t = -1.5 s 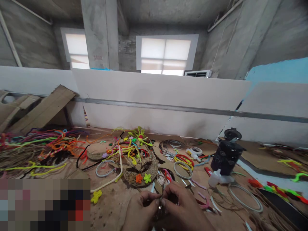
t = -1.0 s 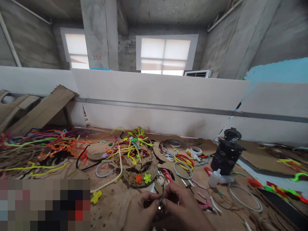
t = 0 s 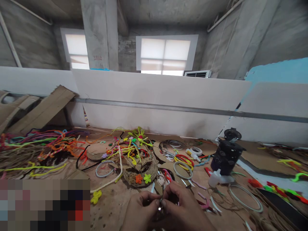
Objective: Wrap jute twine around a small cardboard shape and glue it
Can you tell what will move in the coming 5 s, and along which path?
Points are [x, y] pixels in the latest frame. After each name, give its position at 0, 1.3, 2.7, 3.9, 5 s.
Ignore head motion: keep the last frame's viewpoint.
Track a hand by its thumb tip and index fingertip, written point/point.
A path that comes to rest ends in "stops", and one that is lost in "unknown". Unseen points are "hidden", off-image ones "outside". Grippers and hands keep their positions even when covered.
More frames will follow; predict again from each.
left hand: [165, 199]/[162, 200] [163, 200]/[162, 200] [161, 201]/[163, 200] [165, 200]/[163, 198] [155, 193]/[150, 187]
right hand: [164, 203]/[165, 204] [164, 203]/[165, 203] [165, 205]/[164, 203] [168, 202]/[165, 202] [176, 191]/[174, 192]

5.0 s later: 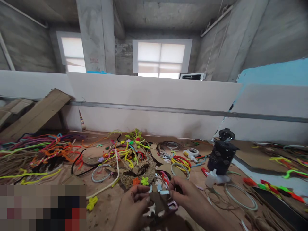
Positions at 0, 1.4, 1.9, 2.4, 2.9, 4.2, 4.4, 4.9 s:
small cardboard star shape: [158, 200] [160, 207] [160, 211] [159, 209] [157, 203] stops
short light blue strip: [159, 192] [161, 201] [159, 202] stops
left hand: [152, 196]/[147, 191] [160, 197]/[160, 199] [163, 204]/[161, 197] [159, 202]/[158, 200] [155, 203]/[160, 202] [157, 202]/[159, 201] stops
right hand: [173, 194]/[171, 195] [162, 199]/[163, 203] [160, 199]/[161, 204] [161, 197]/[162, 200] [162, 203]/[162, 207] stops

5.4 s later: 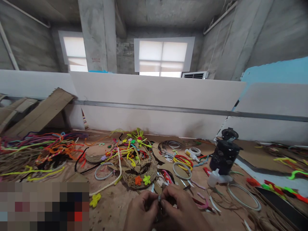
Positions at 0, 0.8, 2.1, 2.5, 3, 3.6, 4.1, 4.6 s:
short light blue strip: [159, 199] hidden hidden hidden [155, 191] hidden hidden hidden
left hand: [159, 200]/[161, 202] [159, 201]/[162, 202] [159, 200]/[164, 202] [158, 199]/[161, 200] [154, 191]/[154, 193] [156, 194]/[157, 195] [161, 196]/[162, 196] [160, 196]/[160, 196]
right hand: [165, 203]/[163, 205] [166, 203]/[165, 205] [164, 202]/[166, 205] [165, 203]/[166, 206] [168, 209]/[168, 209] [164, 199]/[162, 202] [161, 195]/[163, 198] [160, 199]/[163, 200]

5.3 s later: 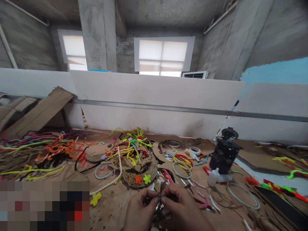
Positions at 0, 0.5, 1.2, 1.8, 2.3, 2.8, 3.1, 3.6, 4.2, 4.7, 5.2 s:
small cardboard star shape: [161, 194] [161, 195] [161, 195] [161, 195] [161, 194] [161, 196] [162, 198] [167, 200] [168, 199] [168, 200] [168, 197]
left hand: [161, 196]/[160, 198] [158, 200]/[160, 201] [157, 201]/[159, 202] [158, 203]/[159, 201] [159, 202]/[159, 201] [158, 202]/[160, 202] [165, 204]/[158, 192] [168, 206]/[163, 195] [167, 208]/[164, 194] [167, 209]/[164, 194] [168, 207]/[163, 195]
right hand: [161, 200]/[161, 202] [163, 202]/[161, 204] [162, 203]/[161, 205] [162, 204]/[162, 206] [163, 203]/[164, 204] [164, 205]/[164, 206] [164, 205]/[165, 207] [168, 209]/[168, 212] [171, 212]/[169, 214] [171, 211]/[171, 214] [170, 207]/[172, 212]

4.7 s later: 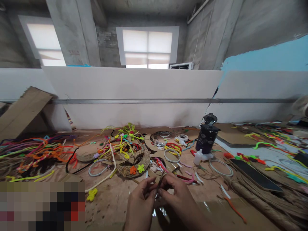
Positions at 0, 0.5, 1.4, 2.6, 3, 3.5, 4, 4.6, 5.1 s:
small cardboard star shape: [159, 183] [159, 181] [157, 178] [156, 175] [156, 175] [157, 173] [154, 175] [150, 172] [148, 173]
left hand: [159, 190]/[156, 179] [159, 188]/[154, 179] [158, 185]/[151, 179] [151, 179]/[144, 175] [151, 178]/[145, 176] [148, 175]/[146, 175] [152, 178]/[152, 179] [148, 176]/[145, 176] [147, 176]/[143, 174]

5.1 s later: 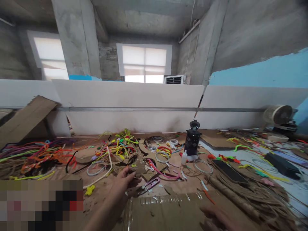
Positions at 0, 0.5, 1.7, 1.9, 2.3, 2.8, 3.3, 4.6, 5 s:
small cardboard star shape: [140, 169] [138, 168] [139, 169] [142, 171] [148, 174] [161, 191] [164, 201] [163, 206] [164, 208]
small white glue bottle: [184, 158] [184, 158] [184, 158] [184, 158] [184, 158] hidden hidden [190, 184] [191, 185]
left hand: [139, 172]/[136, 171] [138, 171]/[134, 172] [141, 173]/[137, 173] [143, 175]/[139, 175] [149, 179]/[144, 175] [160, 197]/[156, 194] [161, 209]/[157, 202] [161, 211]/[154, 208] [162, 215]/[155, 211]

